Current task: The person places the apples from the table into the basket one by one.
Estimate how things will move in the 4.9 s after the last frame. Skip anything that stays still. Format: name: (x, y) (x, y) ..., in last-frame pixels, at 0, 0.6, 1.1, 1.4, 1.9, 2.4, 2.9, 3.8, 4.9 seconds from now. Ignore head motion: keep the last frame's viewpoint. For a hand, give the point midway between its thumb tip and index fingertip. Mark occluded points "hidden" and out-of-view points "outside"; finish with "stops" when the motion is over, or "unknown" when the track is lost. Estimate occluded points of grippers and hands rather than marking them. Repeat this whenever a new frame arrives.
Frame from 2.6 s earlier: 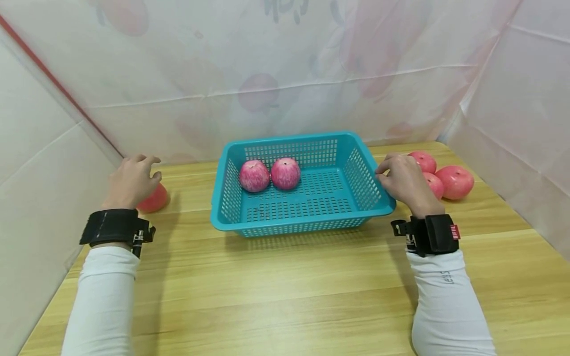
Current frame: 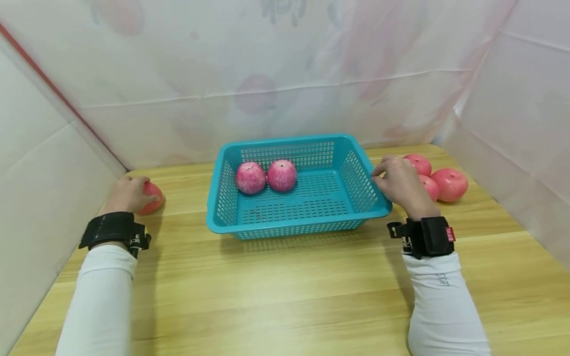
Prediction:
red apple: (149, 198) (148, 199) (150, 200) (158, 202) (159, 201) (164, 193) (168, 179) (180, 165) (201, 151)
left hand: (151, 189) (153, 192) (156, 194) (165, 196) (167, 196) (173, 187) (174, 173) (186, 156) (207, 143)

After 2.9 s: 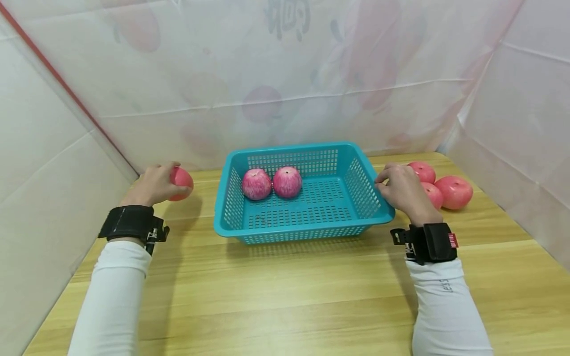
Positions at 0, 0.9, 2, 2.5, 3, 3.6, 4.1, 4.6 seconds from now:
red apple: (178, 184) (190, 170) (210, 158) (218, 148) (232, 146) (247, 144) (258, 146) (272, 147)
left hand: (184, 178) (195, 162) (215, 150) (223, 141) (238, 138) (256, 137) (268, 142) (282, 142)

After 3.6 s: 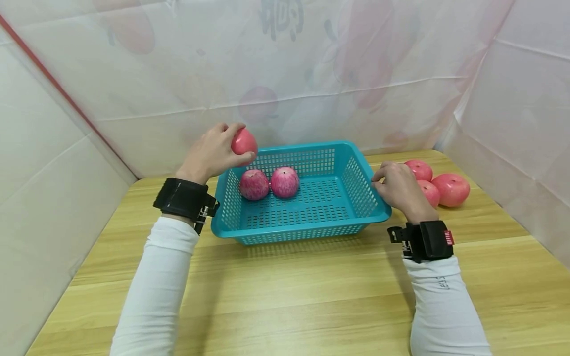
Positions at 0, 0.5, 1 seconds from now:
red apple: (243, 145) (254, 147) (268, 147)
left hand: (252, 138) (264, 142) (278, 142)

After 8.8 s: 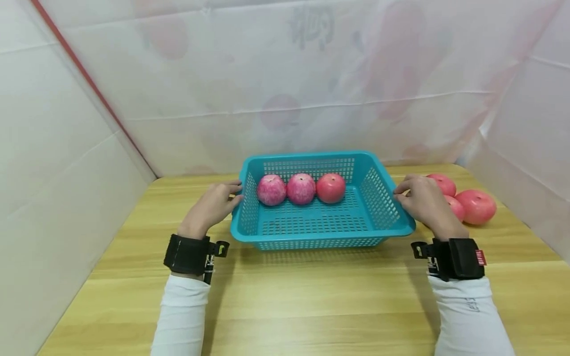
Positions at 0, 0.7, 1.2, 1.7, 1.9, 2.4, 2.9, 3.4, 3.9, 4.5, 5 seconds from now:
red apple: (449, 210) (449, 210) (449, 210) (449, 210) (449, 210) (429, 212) (428, 206) (429, 196) (431, 192) (428, 186) (420, 184)
right hand: (401, 195) (401, 195) (436, 181) (443, 196) (441, 201) (436, 206) (433, 199) (433, 188) (435, 184) (430, 180) (420, 178)

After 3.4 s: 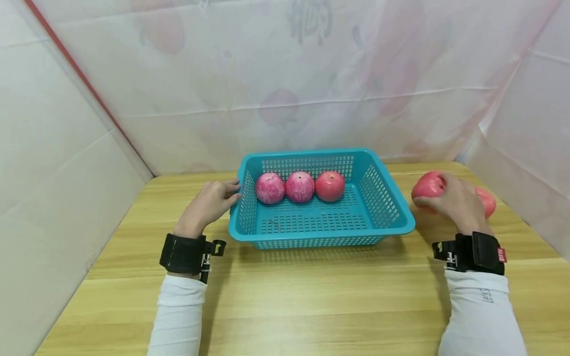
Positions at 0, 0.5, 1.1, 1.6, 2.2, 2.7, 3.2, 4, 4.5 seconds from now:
red apple: (429, 194) (431, 189) (428, 183) (420, 181) (415, 174) (400, 168) (383, 173) (362, 174) (350, 178)
right hand: (433, 186) (434, 182) (430, 177) (420, 176) (411, 168) (398, 166) (380, 171) (360, 174) (347, 176)

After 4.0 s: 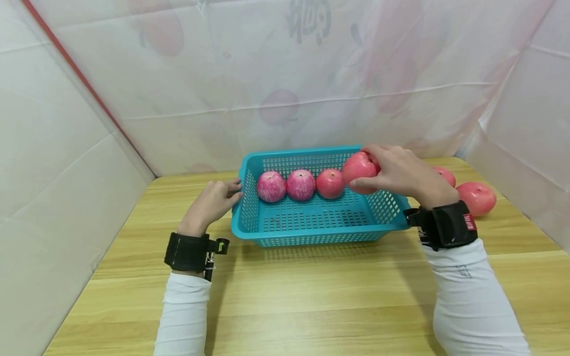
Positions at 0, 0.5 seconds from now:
red apple: (362, 172) (349, 177)
right hand: (361, 171) (347, 174)

